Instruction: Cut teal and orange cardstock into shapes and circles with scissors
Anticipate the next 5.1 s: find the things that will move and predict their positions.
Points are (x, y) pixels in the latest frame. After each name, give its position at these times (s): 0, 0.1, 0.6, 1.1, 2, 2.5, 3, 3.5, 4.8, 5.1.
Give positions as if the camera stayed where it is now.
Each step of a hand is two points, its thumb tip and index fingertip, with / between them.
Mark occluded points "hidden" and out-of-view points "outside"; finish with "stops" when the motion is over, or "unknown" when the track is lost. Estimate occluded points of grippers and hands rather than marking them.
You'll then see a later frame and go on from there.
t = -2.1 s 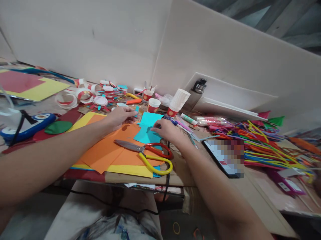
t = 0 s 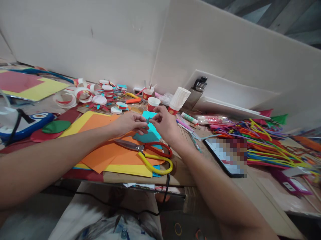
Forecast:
scissors with yellow and red handles: (145, 151) (145, 151) (145, 151) (145, 151) (145, 151) (145, 151) (145, 151) (145, 151) (156, 122) (152, 125)
small teal cardstock piece: (148, 122) (148, 121) (148, 119) (148, 114) (144, 113) (146, 112) (146, 113) (142, 108) (136, 98) (138, 99)
left hand: (150, 124)/(148, 126) (150, 124)/(147, 124) (149, 123)/(147, 124) (146, 115)/(145, 116) (146, 115)/(143, 116) (146, 114)/(144, 115) (146, 115)/(144, 115) (143, 111)/(140, 113) (134, 99)/(133, 100) (136, 101)/(135, 101)
right hand: (152, 120)/(153, 112) (152, 118)/(153, 111) (150, 116)/(151, 120) (150, 116)/(151, 120) (146, 119)/(148, 124) (147, 118)/(148, 123) (147, 119)/(148, 123) (148, 118)/(149, 123) (148, 124)/(151, 119) (144, 127)/(149, 128)

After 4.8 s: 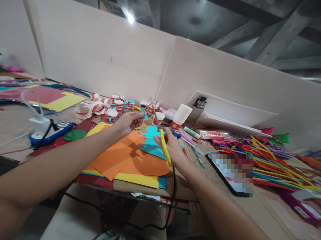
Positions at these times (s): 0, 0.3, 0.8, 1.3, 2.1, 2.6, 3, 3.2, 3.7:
scissors with yellow and red handles: (162, 135) (159, 138) (158, 138) stops
right hand: (155, 136)/(158, 132) (152, 139)/(155, 141) (151, 139)/(153, 141) (151, 139)/(153, 142) (150, 139)/(153, 144) (149, 142)/(152, 144) (149, 142)/(152, 143) (149, 142)/(154, 146) (150, 141)/(154, 147)

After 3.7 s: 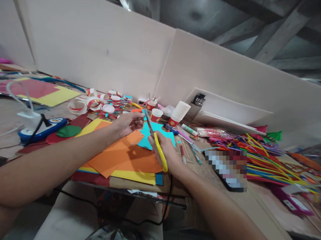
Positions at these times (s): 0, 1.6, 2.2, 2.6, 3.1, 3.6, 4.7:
scissors with yellow and red handles: (155, 137) (169, 128) (160, 133) (158, 134) (159, 135) (159, 135) (165, 130)
small teal cardstock piece: (144, 113) (156, 135) (149, 115) (148, 115) (148, 115) (149, 116) (152, 133)
left hand: (144, 116)/(142, 115) (156, 135)/(152, 139) (149, 118)/(147, 119) (148, 119)/(148, 119) (149, 119)/(148, 119) (149, 119)/(149, 119) (151, 132)/(151, 132)
right hand: (148, 138)/(152, 144) (158, 129)/(164, 122) (151, 136)/(154, 137) (150, 138)/(153, 140) (150, 138)/(153, 141) (150, 138)/(153, 141) (157, 131)/(160, 125)

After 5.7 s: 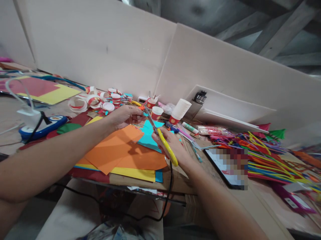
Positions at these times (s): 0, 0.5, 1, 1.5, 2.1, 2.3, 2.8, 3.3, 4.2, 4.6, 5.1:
scissors with yellow and red handles: (160, 133) (159, 133) (155, 140) (146, 153) stops
small teal cardstock piece: (145, 114) (145, 114) (145, 111) (151, 123) (150, 123) (148, 120) (145, 120) (145, 122) (148, 123) (148, 121) (143, 114)
left hand: (144, 113)/(145, 115) (144, 113)/(144, 115) (144, 109)/(142, 112) (149, 122)/(146, 125) (152, 120)/(149, 126) (149, 118)/(147, 123) (145, 118)/(144, 122) (146, 122)/(144, 125) (148, 124)/(146, 127) (149, 124)/(145, 127) (145, 119)/(142, 121)
right hand: (151, 136)/(156, 139) (151, 136)/(156, 139) (147, 143)/(153, 145) (151, 141)/(151, 138) (164, 111)/(163, 112) (165, 106)/(164, 107) (160, 132)/(159, 131) (160, 138)/(159, 135) (158, 134)/(156, 134) (150, 124)/(149, 122) (154, 135)/(153, 135)

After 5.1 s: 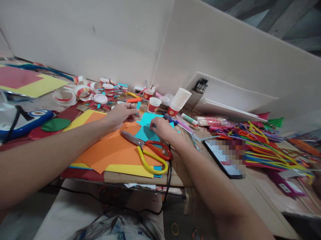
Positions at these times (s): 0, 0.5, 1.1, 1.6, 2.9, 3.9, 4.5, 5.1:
small teal cardstock piece: (138, 105) (138, 105) (139, 107) (142, 111) (146, 115) (139, 108) (139, 109) (141, 115)
left hand: (141, 111)/(138, 113) (140, 110)/(136, 111) (141, 109)/(138, 112) (143, 113)/(140, 117) (145, 117)/(143, 120) (141, 112)/(138, 115) (141, 113)/(137, 115) (141, 118)/(141, 119)
right hand: (152, 128)/(151, 128) (156, 125)/(156, 127) (159, 122)/(156, 122) (158, 120)/(157, 123) (151, 115)/(149, 113) (147, 124)/(146, 123) (152, 122)/(150, 120) (152, 121)/(146, 116)

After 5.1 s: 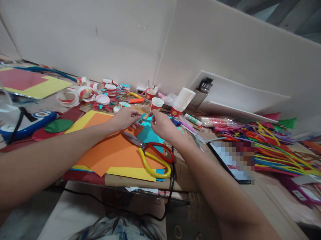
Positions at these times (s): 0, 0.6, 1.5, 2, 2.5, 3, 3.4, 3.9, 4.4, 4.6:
small teal cardstock piece: (143, 116) (144, 110) (142, 110) (142, 111) (143, 112) (143, 112) (146, 113) (150, 113) stops
left hand: (143, 119)/(143, 120) (144, 114)/(143, 118) (142, 114)/(141, 116) (141, 115)/(140, 117) (143, 116)/(141, 118) (143, 116)/(142, 118) (146, 116)/(145, 117) (150, 116)/(148, 121) (146, 108)/(148, 117) (150, 116)/(149, 121)
right hand: (155, 122)/(149, 117) (152, 117)/(152, 113) (147, 128)/(148, 130) (148, 127)/(147, 129) (149, 127)/(149, 130) (155, 121)/(152, 121) (158, 105)/(155, 109) (150, 114)/(151, 116) (154, 114)/(154, 117) (153, 114)/(154, 118)

